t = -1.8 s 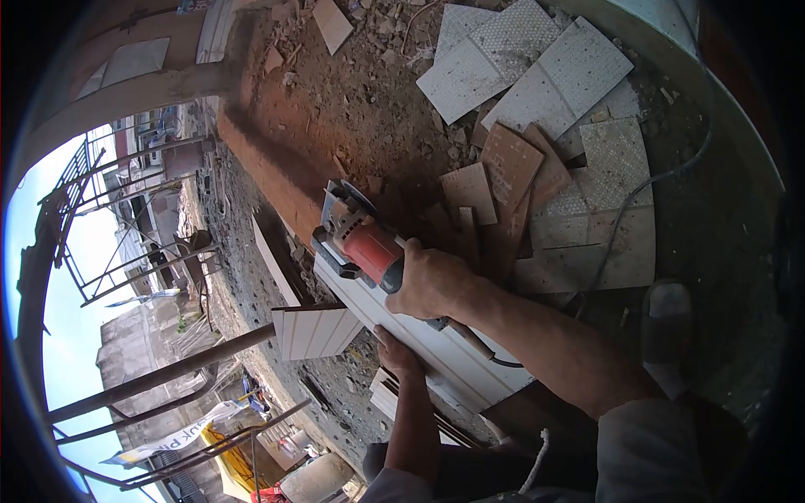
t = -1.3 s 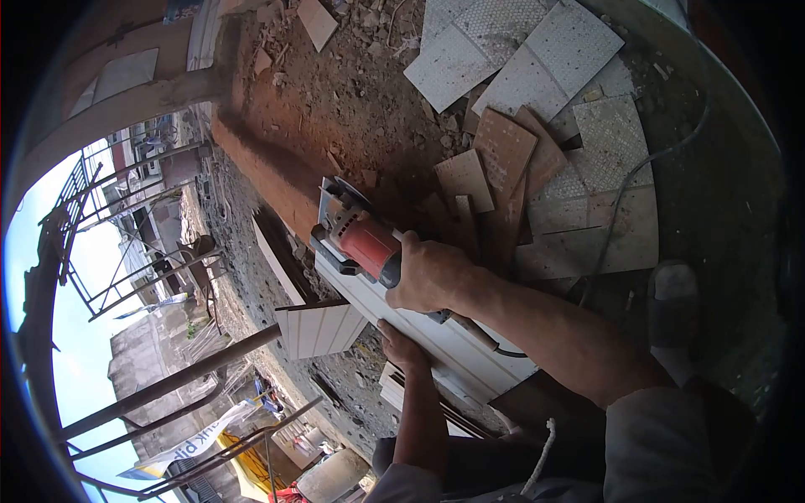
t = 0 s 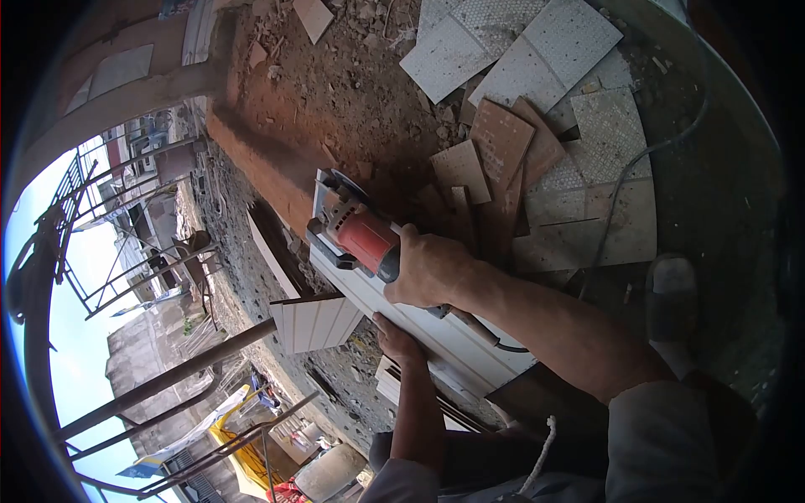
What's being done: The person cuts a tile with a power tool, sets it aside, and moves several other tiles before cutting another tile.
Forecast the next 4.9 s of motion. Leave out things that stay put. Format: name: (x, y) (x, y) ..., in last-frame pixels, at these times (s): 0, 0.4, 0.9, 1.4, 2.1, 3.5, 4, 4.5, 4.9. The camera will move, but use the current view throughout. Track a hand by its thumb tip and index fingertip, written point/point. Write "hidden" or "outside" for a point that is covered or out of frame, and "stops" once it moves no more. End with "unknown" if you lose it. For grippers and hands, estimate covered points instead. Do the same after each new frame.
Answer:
white tile with tan stripes: (420, 323) (420, 322) (420, 323) (421, 324) (422, 325) (429, 298) (420, 304) (411, 312) (408, 317)
left hand: (373, 314)/(389, 310) (374, 314)/(391, 310) (373, 315)/(391, 311) (374, 314)/(389, 310) (373, 316)/(393, 313) (378, 309)/(367, 323) stops

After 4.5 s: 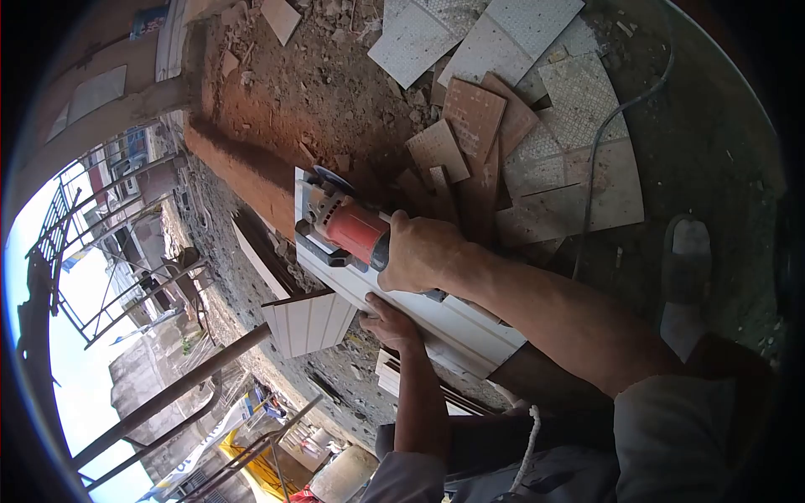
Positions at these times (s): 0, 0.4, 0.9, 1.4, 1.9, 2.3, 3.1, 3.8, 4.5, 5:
red angle grinder with guide plate: (356, 230) (355, 230) (358, 233) (361, 234) (362, 234) (362, 233) (369, 233) (376, 226) (381, 220) (381, 221)
left hand: (368, 294)/(363, 312) (370, 294)/(363, 313) (370, 295)/(363, 313) (369, 293)/(355, 305) (380, 277)/(339, 285) (378, 279)/(357, 268) (376, 282)/(361, 265) stops
right hand: (396, 276)/(410, 234) (396, 276)/(411, 237) (396, 278)/(413, 236) (399, 282)/(418, 240) (403, 280)/(417, 234) (404, 279)/(418, 234) (394, 286)/(422, 231) (396, 297)/(427, 236) unknown

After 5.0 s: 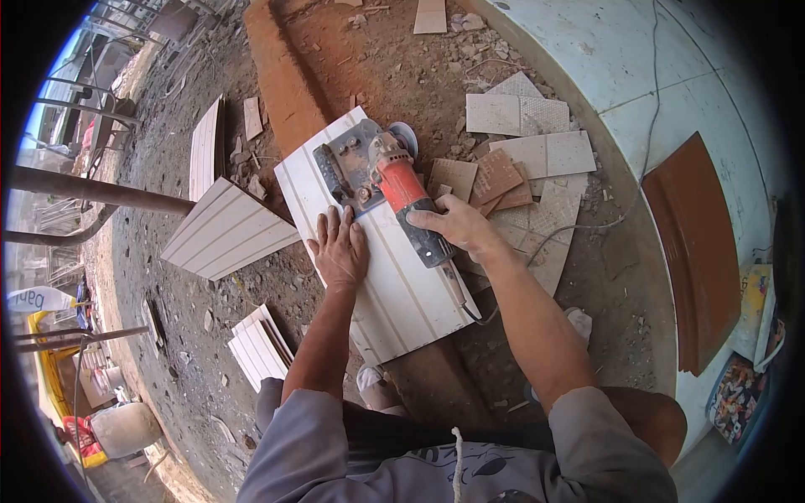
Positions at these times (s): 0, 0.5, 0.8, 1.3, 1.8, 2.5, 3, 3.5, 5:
red angle grinder with guide plate: (402, 187) (389, 192) (384, 187) (380, 187) (382, 187) (382, 191) (384, 193) (387, 195) (392, 208)
white tile with tan stripes: (377, 249) (379, 252) (376, 254) (368, 258) (356, 257) stops
left hand: (356, 228)/(347, 209) (359, 226)/(350, 208) (361, 225)/(351, 208) (360, 226)/(349, 209) (344, 258)/(321, 268) (351, 268)/(338, 290) (350, 268)/(332, 290) (347, 269)/(330, 291) (351, 266)/(337, 288)

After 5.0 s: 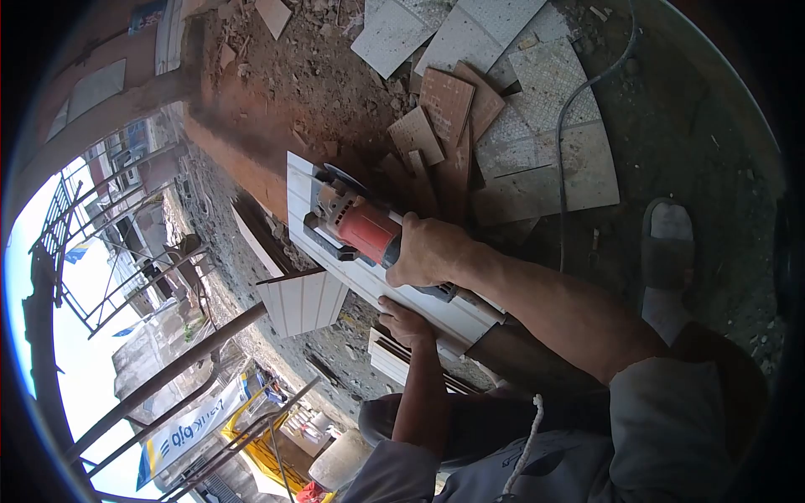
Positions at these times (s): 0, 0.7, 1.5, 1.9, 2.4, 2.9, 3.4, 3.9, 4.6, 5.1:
red angle grinder with guide plate: (369, 231) (374, 234) (378, 236) (381, 237) (384, 238) (388, 241) (391, 241) (394, 241) (398, 242) (403, 244)

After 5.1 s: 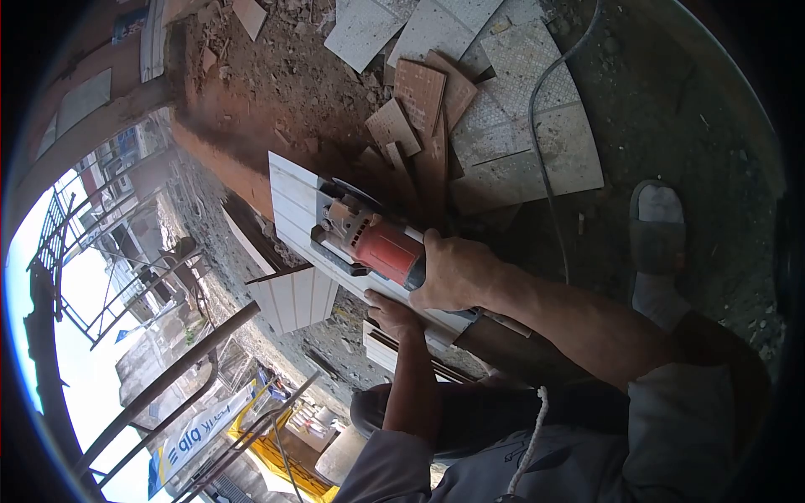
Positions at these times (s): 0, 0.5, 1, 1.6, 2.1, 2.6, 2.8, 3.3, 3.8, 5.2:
red angle grinder with guide plate: (387, 251) (393, 253) (394, 254) (385, 247) (349, 230) (357, 234) (361, 235) (366, 237) (366, 236) (377, 241)
white tile with tan stripes: (367, 270) (366, 269) (366, 271) (365, 265) (349, 258) stops
left hand: (365, 291)/(383, 303) (363, 290)/(382, 303) (367, 295)/(380, 306) (378, 308)/(400, 297) (374, 297)/(374, 293) (365, 295)/(389, 288) (364, 297)/(390, 288) (363, 297)/(390, 290) (366, 298)/(391, 291) (367, 289)/(386, 290)
right hand: (421, 296)/(441, 253) (428, 299)/(446, 255) (430, 301)/(447, 257) (421, 294)/(438, 249) (384, 279)/(402, 230) (393, 279)/(409, 233) (396, 281)/(413, 235) (400, 281)/(417, 235) (401, 281)/(417, 234) (414, 287)/(431, 242)

